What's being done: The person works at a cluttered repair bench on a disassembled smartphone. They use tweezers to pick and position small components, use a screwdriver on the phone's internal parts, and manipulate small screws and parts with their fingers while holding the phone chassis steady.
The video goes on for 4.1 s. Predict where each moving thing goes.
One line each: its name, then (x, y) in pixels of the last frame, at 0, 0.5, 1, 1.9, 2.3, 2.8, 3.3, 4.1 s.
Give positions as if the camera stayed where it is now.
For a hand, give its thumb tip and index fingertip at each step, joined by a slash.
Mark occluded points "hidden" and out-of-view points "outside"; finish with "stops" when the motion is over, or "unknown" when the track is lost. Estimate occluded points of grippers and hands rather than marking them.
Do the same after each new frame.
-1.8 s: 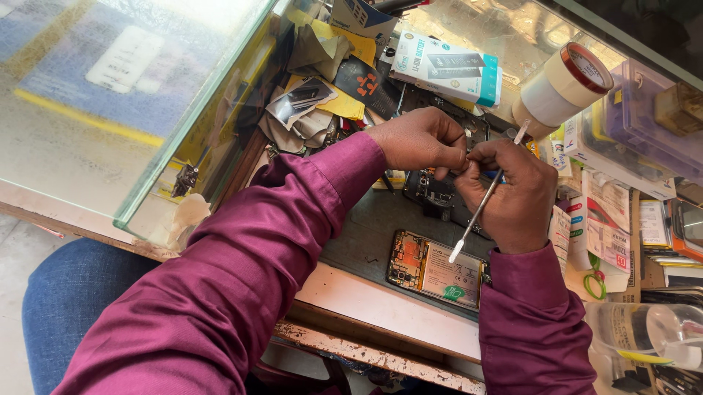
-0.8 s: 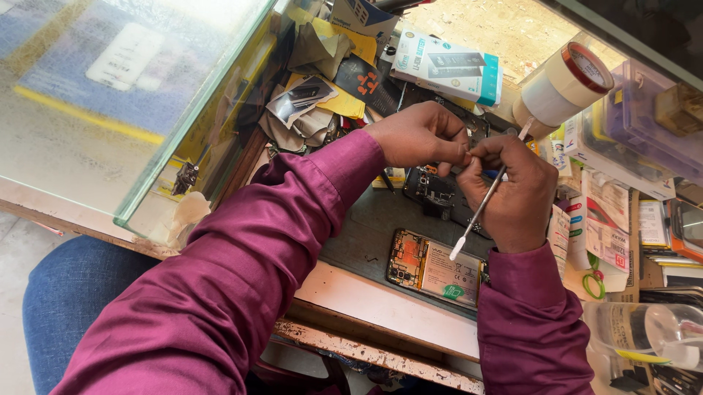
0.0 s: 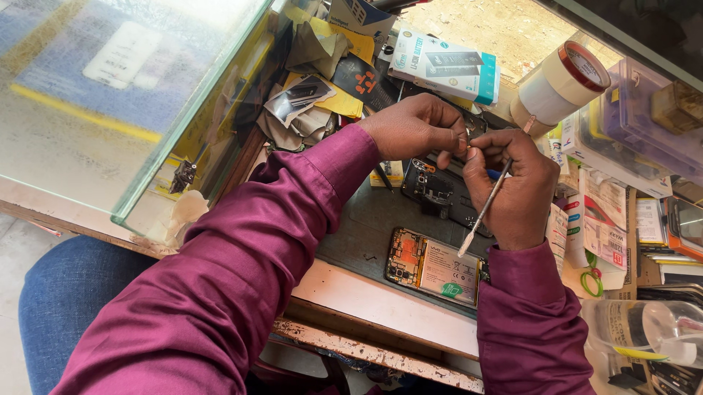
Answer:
double-ended metal pry tool: (497, 187) (493, 192) (493, 193) (451, 239) (453, 239) (493, 202) (487, 192) (464, 166)
left hand: (461, 148)/(458, 155) (460, 153)/(456, 160) (460, 152)/(454, 160) (455, 92)/(451, 101) (454, 90)/(450, 101) (451, 90)/(447, 101) stops
right hand: (471, 150)/(478, 146) (470, 157)/(476, 154) (472, 157)/(477, 155) (415, 213)/(409, 200) (415, 212)/(412, 201) (458, 176)/(426, 175) (426, 195)/(421, 186) (420, 185)/(416, 187)

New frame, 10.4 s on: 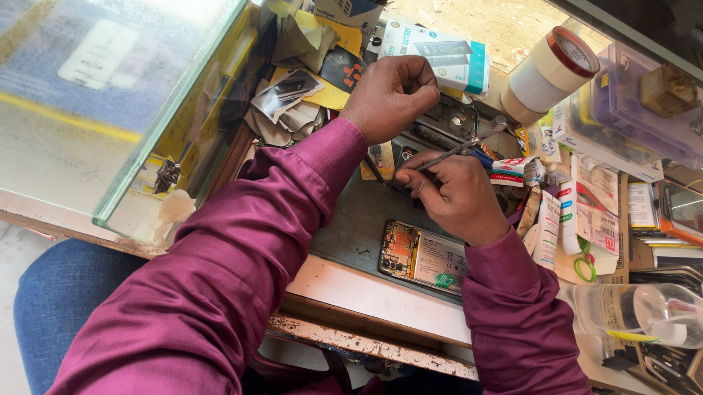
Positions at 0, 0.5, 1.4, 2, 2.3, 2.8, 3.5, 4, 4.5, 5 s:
double-ended metal pry tool: (448, 154) (452, 153) (507, 161) (489, 171) (490, 172) (485, 175) stops
left hand: (433, 91)/(425, 96) (434, 94)/(427, 98) (452, 122)/(451, 126) (450, 131)/(450, 135) (449, 132)/(452, 131) (447, 138)/(445, 134) (448, 138)/(443, 134) (448, 137)/(443, 133) (452, 139)/(444, 135) (452, 142)/(441, 136)
right hand: (402, 175)/(406, 181) (404, 174)/(408, 180) (476, 125)/(480, 111) (459, 135)/(463, 128) (461, 134)/(466, 129) (458, 136)/(463, 130) stops

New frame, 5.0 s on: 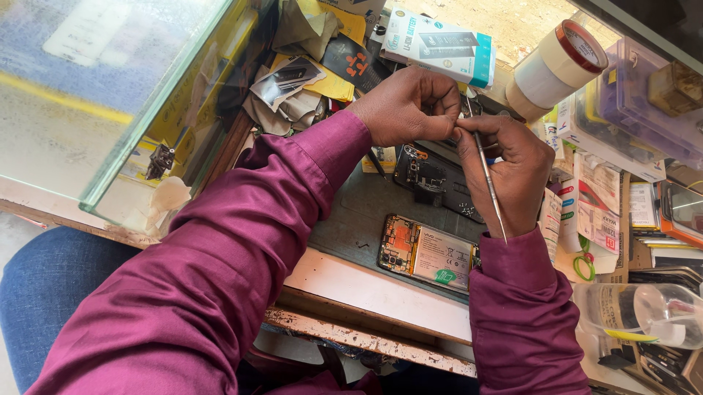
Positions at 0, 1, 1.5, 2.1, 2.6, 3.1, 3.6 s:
double-ended metal pry tool: (487, 170) (515, 164) (531, 159) (533, 170) stops
left hand: (456, 135)/(444, 129) (453, 115)/(454, 114) (452, 113)/(450, 113) (450, 114)/(448, 116) stops
right hand: (457, 130)/(464, 123) (496, 126)/(509, 109) (484, 120)/(490, 113) (473, 129)/(482, 121) stops

